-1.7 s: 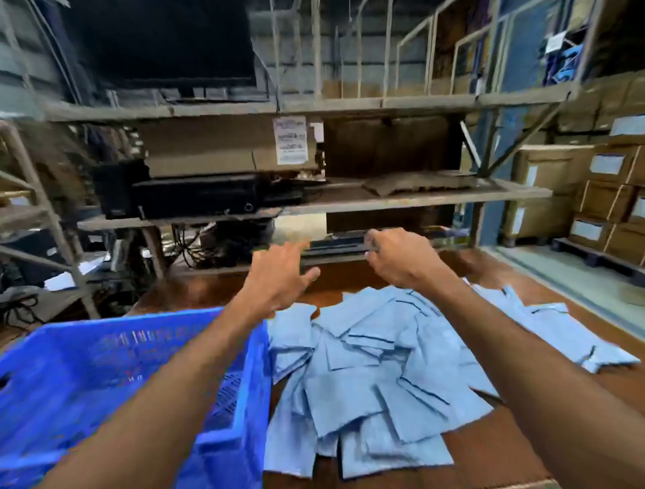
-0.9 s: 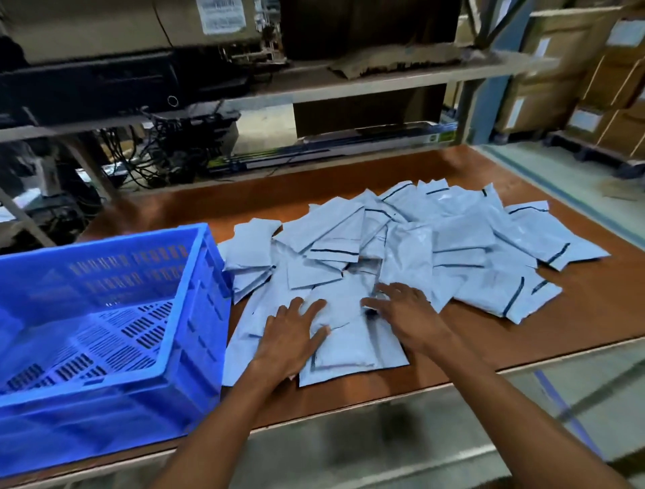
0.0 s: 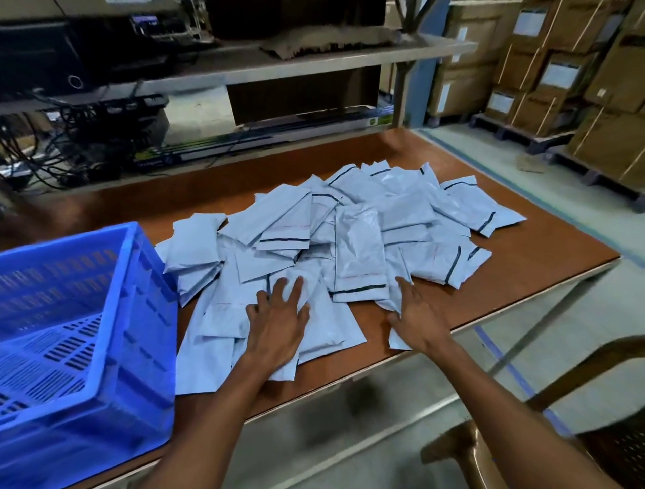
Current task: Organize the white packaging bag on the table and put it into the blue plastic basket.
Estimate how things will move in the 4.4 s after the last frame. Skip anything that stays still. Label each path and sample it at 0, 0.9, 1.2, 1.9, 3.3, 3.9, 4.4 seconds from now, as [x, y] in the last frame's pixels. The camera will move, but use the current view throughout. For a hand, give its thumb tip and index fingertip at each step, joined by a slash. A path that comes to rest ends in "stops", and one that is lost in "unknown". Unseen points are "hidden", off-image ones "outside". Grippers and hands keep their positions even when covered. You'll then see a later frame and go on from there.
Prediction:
white packaging bag: [282, 323] [248, 254] outside [26, 393] [59, 367] stops
white packaging bag: [399, 297] [337, 203] outside [64, 364] [103, 352] stops
white packaging bag: hidden hidden hidden hidden [231, 330] [235, 341] outside
white packaging bag: hidden [310, 304] [310, 304] hidden [318, 298] [306, 319] [24, 244]
left hand: [306, 303]/[299, 277] [275, 251]/[257, 210] outside [63, 360]/[66, 334] [262, 302]/[243, 272] [260, 321]/[240, 289] outside
right hand: [389, 314]/[400, 280] [341, 238]/[339, 210] [76, 252]/[82, 220] [86, 363]/[107, 340] [303, 309]/[303, 274] [285, 325]/[284, 292] [28, 247]/[26, 184]

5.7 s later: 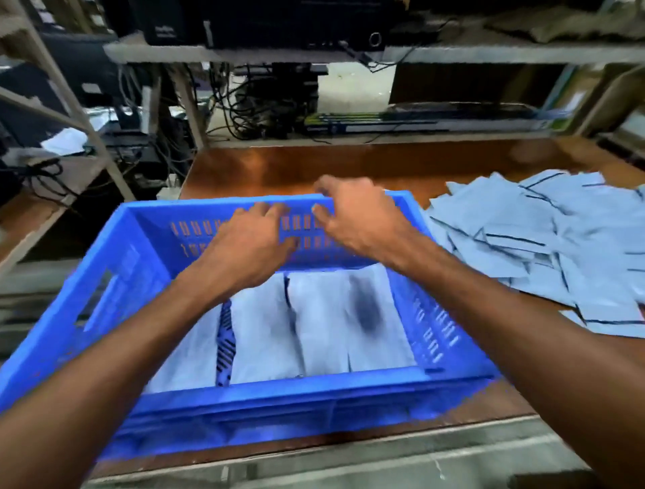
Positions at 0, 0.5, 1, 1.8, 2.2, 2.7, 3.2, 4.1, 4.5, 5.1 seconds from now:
white packaging bag: [478, 329] [478, 329] [511, 337] [480, 344] [483, 353] [588, 167] [332, 315] [346, 316] stops
white packaging bag: [548, 355] [548, 355] [592, 361] [592, 350] [605, 355] outside [390, 290] [411, 316] stops
white packaging bag: hidden hidden [492, 324] [492, 324] [492, 324] [492, 324] [492, 324] [492, 324] [439, 299] [442, 310]
left hand: [296, 240]/[284, 211] [539, 314]/[522, 284] [523, 349]/[484, 316] [485, 346]/[473, 317] [484, 357]/[470, 323] [535, 184]/[556, 112] [332, 299]/[324, 288] [461, 245]/[438, 213] [499, 318]/[479, 288] [479, 334]/[450, 304]
right hand: [314, 206]/[317, 192] [544, 320]/[533, 312] [595, 357]/[548, 341] [555, 349]/[535, 317] [570, 356]/[561, 325] outside [365, 281]/[365, 277] [519, 222]/[502, 226] [493, 317]/[489, 284] [496, 304]/[484, 272]

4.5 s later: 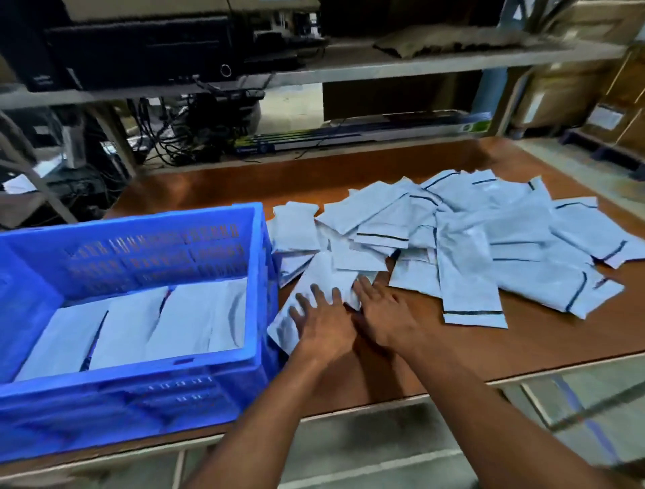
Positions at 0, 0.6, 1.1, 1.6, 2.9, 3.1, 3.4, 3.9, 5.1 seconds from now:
white packaging bag: [307, 300] [310, 311] [316, 320] [321, 330] [127, 266] [157, 312] [172, 328] [180, 320] [180, 320]
white packaging bag: [356, 252] [359, 258] [388, 284] [391, 318] [193, 250] [214, 295] [241, 319] [225, 313] [225, 313]
white packaging bag: hidden hidden hidden hidden hidden [340, 275] [340, 275] hidden [326, 327]
white packaging bag with black stripe: hidden hidden [395, 232] [395, 232] [395, 232] [395, 232] [395, 232] [395, 232] [400, 301]
left hand: [344, 314]/[335, 287] [334, 331]/[313, 304] [334, 341]/[322, 308] [345, 341]/[326, 308] [137, 263]/[130, 235] [166, 296]/[161, 278] [180, 345]/[185, 298] [192, 282]/[180, 258] [356, 339]/[333, 314]
right hand: [354, 314]/[356, 283] [356, 301]/[349, 272] [445, 342]/[422, 328] [375, 312]/[375, 293] [160, 224]/[142, 190] [195, 281]/[184, 253] [231, 338]/[221, 297] [209, 245]/[199, 232] [393, 323]/[399, 324]

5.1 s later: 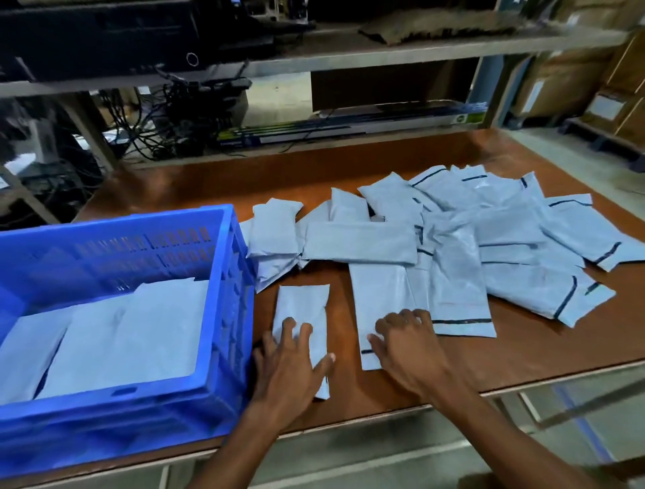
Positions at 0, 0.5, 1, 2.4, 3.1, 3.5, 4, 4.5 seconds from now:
white packaging bag: [300, 338] [301, 344] [291, 318] [16, 367] [22, 343] stops
white packaging bag with black stripe: [381, 308] [387, 340] [378, 336] [89, 345] [79, 334] stops
white packaging bag: [360, 242] [360, 242] [360, 242] [360, 242] [349, 268] [342, 282] [328, 328] [322, 333]
white packaging bag with black stripe: hidden hidden hidden hidden [383, 336] [400, 319] [390, 327] [386, 337]
left hand: [331, 351]/[310, 323] [330, 339]/[318, 303] [321, 302]/[312, 256] [25, 362]/[33, 315] [356, 299]/[350, 269] [392, 309]/[391, 291] [344, 333]/[327, 303] [344, 335]/[340, 312]
right hand: [372, 333]/[379, 333] [356, 329]/[362, 301] [355, 295]/[350, 271] [45, 368]/[71, 313] [381, 263]/[374, 261] [408, 347]/[416, 324] [368, 344]/[373, 314] [374, 339]/[375, 305]

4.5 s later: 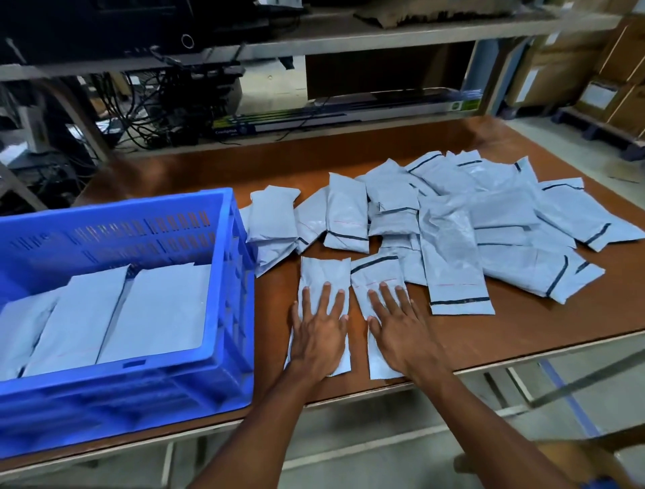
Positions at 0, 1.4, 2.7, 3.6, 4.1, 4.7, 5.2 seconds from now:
white packaging bag: [322, 315] [143, 309] hidden [141, 307] stops
white packaging bag with black stripe: [385, 315] [190, 297] hidden [193, 300] stops
white packaging bag: [273, 214] hidden [280, 216] [308, 326] [306, 325] [30, 225] outside
white packaging bag with black stripe: [311, 217] [311, 217] [323, 213] [364, 316] [363, 319] [161, 202] [24, 312]
white packaging bag with black stripe: [347, 212] [347, 212] [352, 201] [383, 267] stops
left hand: [344, 316]/[339, 294] [145, 341]/[152, 287] [308, 233]/[284, 214] [340, 331]/[321, 292] [321, 335]/[317, 305] [36, 215]/[28, 179] outside/[6, 309]
right hand: [373, 317]/[373, 286] [189, 343]/[192, 288] [308, 237]/[308, 221] [351, 321]/[356, 291] [359, 346]/[356, 319] [147, 192]/[148, 164] outside/[27, 308]

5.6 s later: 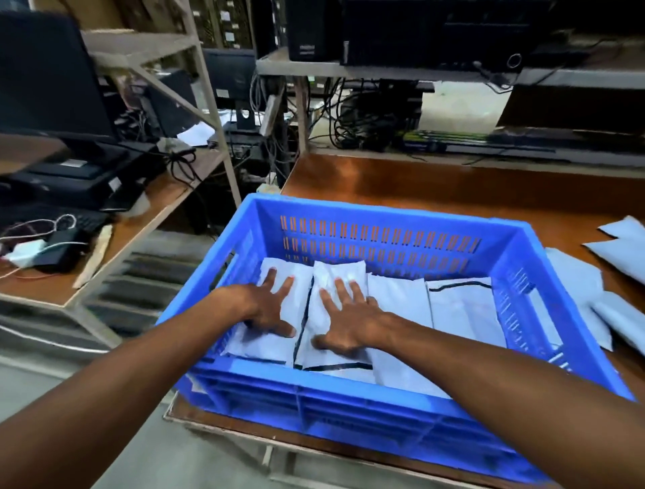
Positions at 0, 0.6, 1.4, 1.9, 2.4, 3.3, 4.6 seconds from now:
white packaging bag: [556, 298] [556, 298] [596, 339] [556, 347] outside [415, 322] [435, 331]
white packaging bag with black stripe: outside outside outside outside outside [479, 331] [468, 338]
white packaging bag with black stripe: hidden outside outside outside outside outside [553, 336]
white packaging bag: [578, 294] [578, 294] [578, 294] [578, 294] [578, 294] [578, 294] [588, 304]
left hand: [295, 332]/[292, 275] outside/[628, 244] [642, 409]/[585, 367] [586, 378]/[561, 334] outside [432, 337]/[409, 283] [622, 397]/[573, 352]
right hand: [312, 339]/[322, 286] outside outside outside outside [463, 353]/[458, 300] [603, 343]/[586, 323]

